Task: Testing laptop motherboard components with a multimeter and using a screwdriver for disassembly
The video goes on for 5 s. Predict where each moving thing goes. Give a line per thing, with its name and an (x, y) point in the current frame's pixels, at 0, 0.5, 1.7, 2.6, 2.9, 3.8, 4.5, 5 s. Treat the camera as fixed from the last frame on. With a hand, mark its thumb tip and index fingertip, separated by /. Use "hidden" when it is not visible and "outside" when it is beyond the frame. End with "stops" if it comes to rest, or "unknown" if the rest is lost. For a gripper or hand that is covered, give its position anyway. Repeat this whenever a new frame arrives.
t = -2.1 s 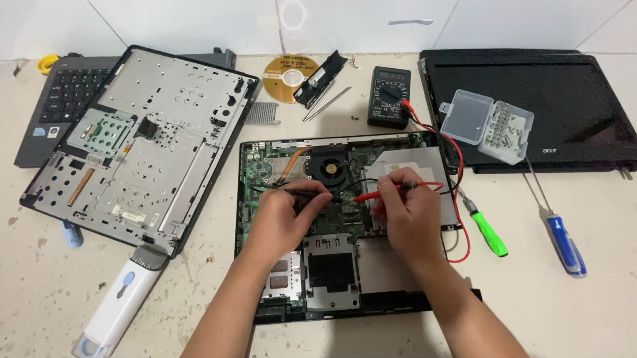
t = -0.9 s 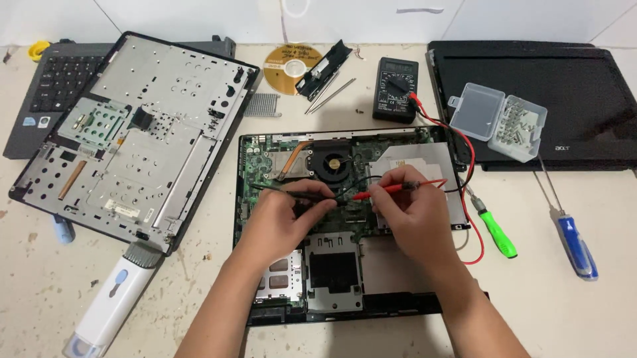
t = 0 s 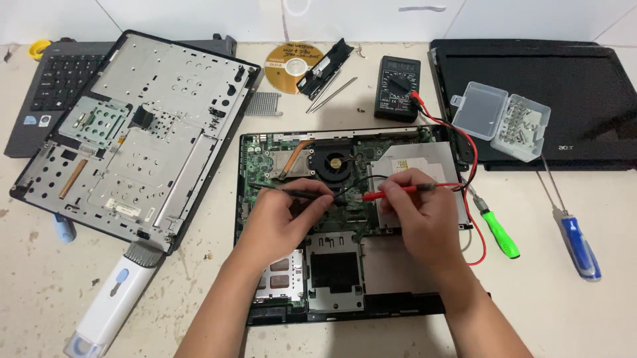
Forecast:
left hand: (327, 201)/(318, 222) (330, 199)/(315, 225) (327, 197)/(330, 199) (328, 199)/(329, 198) (329, 200)/(333, 195) (327, 197)/(326, 201) (324, 193)/(311, 216) (327, 193)/(326, 196)
right hand: (387, 184)/(379, 191) (382, 187)/(374, 198) (383, 183)/(385, 188) (377, 187)/(380, 192) (378, 187)/(380, 193) (380, 188)/(382, 192) (379, 186)/(383, 192) (373, 186)/(380, 192)

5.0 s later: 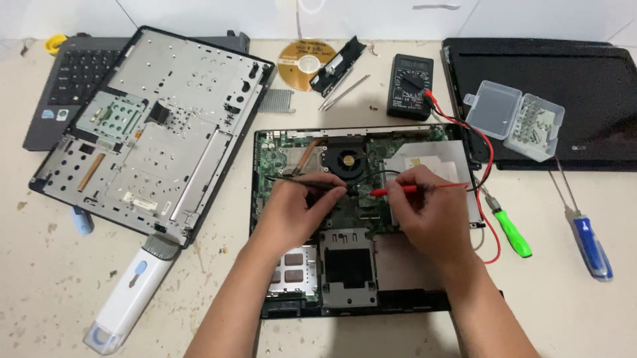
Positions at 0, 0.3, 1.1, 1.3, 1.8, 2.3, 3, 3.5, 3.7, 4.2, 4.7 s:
red multimeter probe: (404, 190) (404, 190) (404, 185) (399, 179) (402, 176) (406, 178) (404, 179) stops
left hand: (342, 189)/(341, 193) (340, 184)/(343, 184) (340, 182)/(346, 181) (349, 180)/(351, 176) (338, 173)/(340, 172) (350, 177)/(342, 188) (347, 183)/(336, 196) (348, 182)/(339, 194) (349, 179)/(335, 196) (350, 185)/(337, 203) (348, 184)/(331, 202)
right hand: (387, 183)/(394, 189) (387, 182)/(392, 191) (388, 180)/(391, 181) (383, 177)/(388, 178) (383, 175)/(387, 173) (389, 174)/(389, 176) (385, 178)/(385, 178) (388, 175)/(387, 176) (389, 175)/(388, 176) (388, 181)/(387, 183) (389, 179)/(389, 184)

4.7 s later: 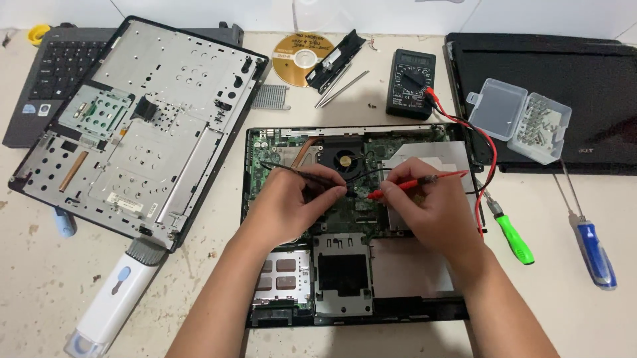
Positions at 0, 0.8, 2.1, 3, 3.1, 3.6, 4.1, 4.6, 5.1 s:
left hand: (342, 188)/(325, 207) (342, 185)/(335, 200) (340, 186)/(339, 191) (340, 180)/(336, 194) (340, 182)/(335, 198) (341, 177)/(335, 193) (341, 176)/(338, 188) (338, 182)/(341, 188) (339, 182)/(340, 193)

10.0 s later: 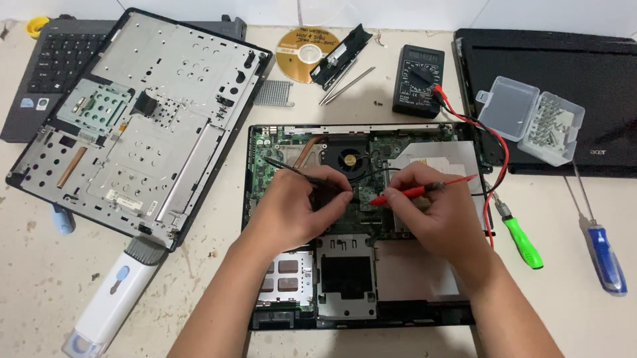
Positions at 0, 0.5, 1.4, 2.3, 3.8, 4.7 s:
left hand: (348, 185)/(353, 193) (352, 191)/(354, 195) (352, 192)/(356, 194) (350, 194)/(354, 194) (351, 201)/(354, 200) (352, 199)/(355, 200)

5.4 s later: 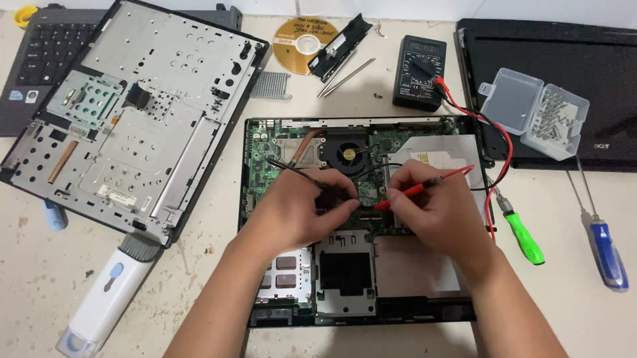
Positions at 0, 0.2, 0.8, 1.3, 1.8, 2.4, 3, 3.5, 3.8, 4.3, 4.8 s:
left hand: (352, 200)/(356, 195) (355, 201)/(359, 196) (355, 205)/(360, 197) (356, 206)/(364, 197) (358, 209)/(365, 198) (361, 210)/(371, 200) (362, 210)/(367, 200) (360, 211)/(368, 200) (361, 211)/(368, 201) (360, 206)/(368, 197) (356, 205)/(363, 198)

